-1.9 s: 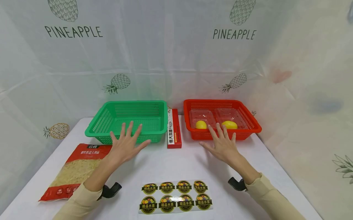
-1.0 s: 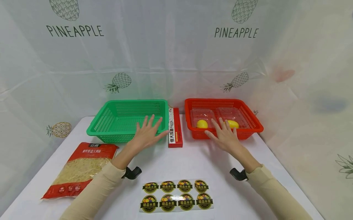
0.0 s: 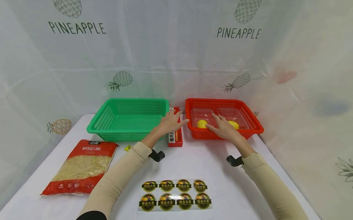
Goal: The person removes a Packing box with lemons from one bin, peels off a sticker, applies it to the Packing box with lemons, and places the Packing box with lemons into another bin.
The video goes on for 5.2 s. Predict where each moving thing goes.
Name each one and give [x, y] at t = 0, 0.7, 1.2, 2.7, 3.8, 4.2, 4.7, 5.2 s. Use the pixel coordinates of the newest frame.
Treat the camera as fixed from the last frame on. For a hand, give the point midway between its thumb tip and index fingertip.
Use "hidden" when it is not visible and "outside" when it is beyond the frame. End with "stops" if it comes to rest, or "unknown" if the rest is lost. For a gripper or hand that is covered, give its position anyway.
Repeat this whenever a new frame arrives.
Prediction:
clear plastic box with lemon: [203, 119] [203, 119] [206, 119] [208, 117] [209, 114] [208, 112] [203, 109] [200, 109]
left hand: [186, 116] [197, 114] [204, 119] [207, 123] [209, 112] [204, 107] [193, 101] [190, 103]
right hand: [211, 119] [211, 117] [212, 118] [213, 117] [215, 111] [214, 108] [211, 103] [211, 102]

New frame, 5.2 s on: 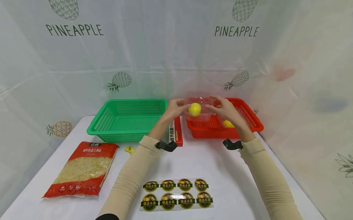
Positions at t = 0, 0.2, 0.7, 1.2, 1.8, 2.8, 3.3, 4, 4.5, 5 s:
clear plastic box with lemon: [199, 108] [198, 109] [193, 114] [190, 120] [186, 126] [179, 142] [176, 151] [175, 156] stops
left hand: [189, 102] [187, 104] [181, 109] [176, 115] [170, 119] [164, 132] [164, 138] [164, 141] [167, 143] [167, 142]
right hand: [210, 101] [209, 101] [208, 100] [205, 105] [204, 114] [201, 132] [196, 141] [193, 150] stops

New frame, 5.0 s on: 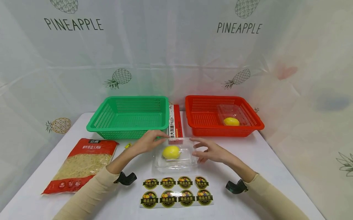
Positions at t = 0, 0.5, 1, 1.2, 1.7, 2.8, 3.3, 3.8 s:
left hand: [168, 140] [167, 158] [173, 179] [176, 185] [180, 194] [177, 195] stops
right hand: [193, 149] [199, 155] [203, 172] [203, 174] [201, 178] [200, 181] [200, 181] [206, 180]

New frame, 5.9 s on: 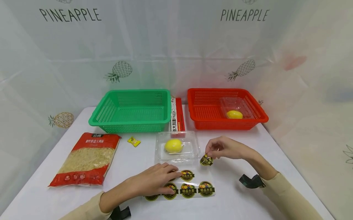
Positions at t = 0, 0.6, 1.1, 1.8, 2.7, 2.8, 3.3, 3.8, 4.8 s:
round black and gold sticker: [206, 160] [190, 145] [180, 141] stops
left hand: [179, 187] [179, 171] [177, 139] stops
right hand: [210, 158] [192, 142] [181, 139] stops

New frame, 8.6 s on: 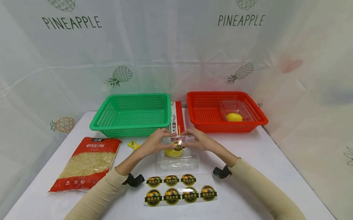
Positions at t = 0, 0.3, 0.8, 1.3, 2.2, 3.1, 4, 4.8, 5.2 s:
clear plastic box with lemon: [178, 152] [178, 152] [178, 152] [174, 152] [173, 151] [173, 140] [163, 121] [158, 112] [155, 110]
round black and gold sticker: [178, 145] [178, 146] [177, 146] [174, 146] [174, 144] [173, 131] [161, 113] [157, 105] [155, 103]
left hand: [177, 142] [176, 141] [175, 139] [166, 137] [158, 140] [156, 135] [145, 119] [143, 111] [141, 107]
right hand: [182, 142] [181, 141] [181, 139] [198, 152] [196, 151] [196, 126] [183, 114] [170, 113] [167, 109]

